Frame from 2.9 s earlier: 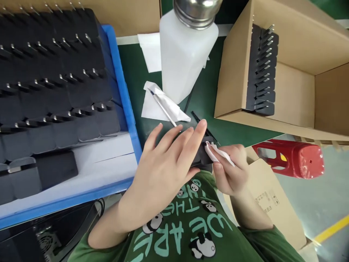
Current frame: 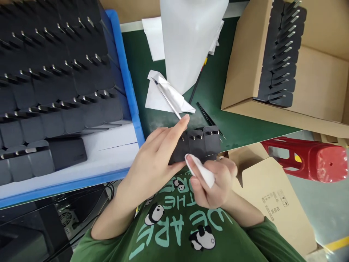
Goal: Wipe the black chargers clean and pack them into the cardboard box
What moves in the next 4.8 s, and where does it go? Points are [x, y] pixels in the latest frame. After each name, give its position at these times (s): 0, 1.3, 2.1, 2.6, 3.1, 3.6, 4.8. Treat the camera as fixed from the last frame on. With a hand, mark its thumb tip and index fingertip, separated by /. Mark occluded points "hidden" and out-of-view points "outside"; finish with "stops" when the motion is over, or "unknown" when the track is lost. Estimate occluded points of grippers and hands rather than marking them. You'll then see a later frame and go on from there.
white wiping tissue: [200, 170] [264, 132] [224, 124] [224, 124] [203, 141] [179, 162] [172, 176]
pair of black chargers: [179, 148] [169, 147] [173, 148] [173, 150] [170, 149] stops
left hand: [187, 155]/[192, 116] [170, 158]/[163, 113] [183, 158]/[175, 123] [181, 160]/[178, 128] [178, 158]/[174, 125] [176, 153]/[172, 124] [178, 157]/[169, 118]
right hand: [198, 176]/[190, 160] [219, 161]/[217, 142] [192, 158]/[195, 125] [226, 133]/[228, 112] unknown

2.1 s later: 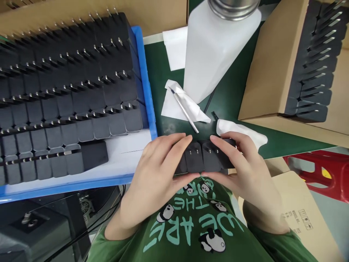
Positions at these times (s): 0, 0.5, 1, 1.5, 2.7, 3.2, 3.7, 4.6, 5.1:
white wiping tissue: [243, 134] [243, 134] [219, 152] [192, 173] [185, 187] [227, 158] [240, 145] [234, 145] [246, 152]
left hand: [196, 169]/[192, 135] [195, 170]/[193, 139] [191, 168]/[190, 136] [190, 162]/[188, 136] [191, 167]/[186, 130] [201, 166]/[205, 130] [210, 165]/[214, 140] [214, 160]/[219, 139] [215, 160]/[217, 141]
right hand: [205, 170]/[211, 138] [244, 147]/[248, 126] unknown

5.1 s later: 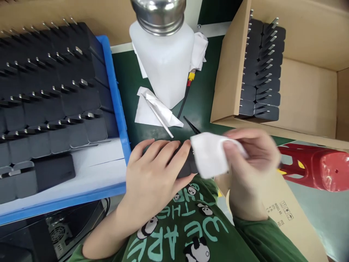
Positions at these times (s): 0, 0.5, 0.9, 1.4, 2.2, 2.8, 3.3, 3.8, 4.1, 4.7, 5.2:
white wiping tissue: [212, 154] [212, 152] [207, 137] stops
pair of black chargers: [188, 164] [186, 160] [187, 162] [185, 168] [176, 190] [250, 193] [286, 77] [288, 51] stops
pair of black chargers: hidden hidden [163, 165] [164, 165] [101, 208] [93, 208] [135, 170] [140, 167] [170, 154] [164, 163] [264, 159]
left hand: [188, 164]/[188, 145] [193, 172]/[183, 140] [169, 180]/[153, 143] [164, 175]/[160, 153] outside/[96, 153] unknown
right hand: [227, 139]/[231, 137] [217, 141]/[220, 143] [205, 169]/[205, 147] [173, 178]/[180, 153] [194, 186]/[155, 144] unknown

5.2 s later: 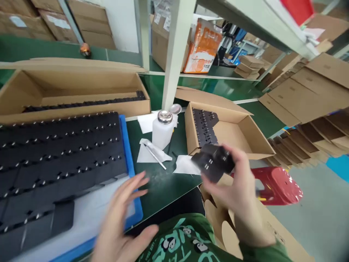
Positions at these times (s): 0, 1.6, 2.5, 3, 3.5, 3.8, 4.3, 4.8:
pair of black chargers: [213, 162] [222, 130] [220, 128] stops
row of four black chargers: hidden hidden outside outside outside outside [161, 230] [97, 212]
right hand: [208, 166]/[224, 138] [223, 135]/[219, 121] unknown

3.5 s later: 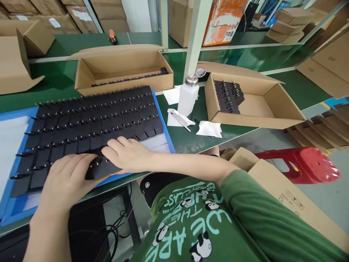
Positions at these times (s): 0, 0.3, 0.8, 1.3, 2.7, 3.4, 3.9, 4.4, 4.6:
white wiping tissue: [209, 129] [209, 129] [209, 129] [209, 129] [182, 137] [225, 130] [274, 148] [218, 125] [220, 128]
row of four black chargers: [100, 166] [166, 162] [191, 153] [144, 152] [141, 153] [141, 153] [141, 153] [143, 153] [144, 153]
white pen: [181, 122] [181, 122] [181, 122] [181, 122] [181, 122] [181, 122] [181, 122] [181, 122] [171, 132]
left hand: [105, 168]/[98, 157] [169, 166]/[156, 151] [187, 159]/[178, 148] [145, 155]/[138, 144] [146, 155]/[133, 147] unknown
right hand: [105, 169]/[107, 152] [165, 174]/[167, 148] [191, 163]/[197, 140] [176, 140]/[176, 127] [182, 149]/[174, 142] [228, 136]/[216, 129] [278, 140]/[272, 133] [204, 132]/[204, 123] [178, 137]/[177, 135]

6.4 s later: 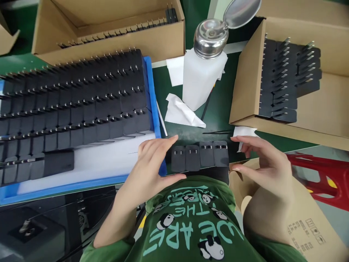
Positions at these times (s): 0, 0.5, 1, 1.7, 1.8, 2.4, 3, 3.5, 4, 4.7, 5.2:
white wiping tissue: [245, 135] [245, 135] [245, 138] [251, 8] [230, 10] [213, 35] [198, 125] [192, 126] [191, 127] [175, 146] [190, 141]
left hand: [184, 174]/[179, 138] [190, 168]/[189, 137] [190, 167]/[190, 139] [189, 170]/[192, 144] [189, 170]/[192, 144] [191, 173]/[186, 140] [200, 187]/[202, 186] [198, 163]/[201, 147] [198, 177]/[202, 167] [211, 176]/[225, 166] [211, 174]/[224, 163]
right hand: [231, 166]/[236, 139] [222, 173]/[222, 141] [250, 141]/[257, 140] outside [255, 3]/[221, 7] [219, 51]/[198, 40] [205, 110]/[203, 115] [206, 111]/[199, 129] [189, 128]/[197, 131] [174, 145]/[174, 157] [195, 146]/[200, 156]

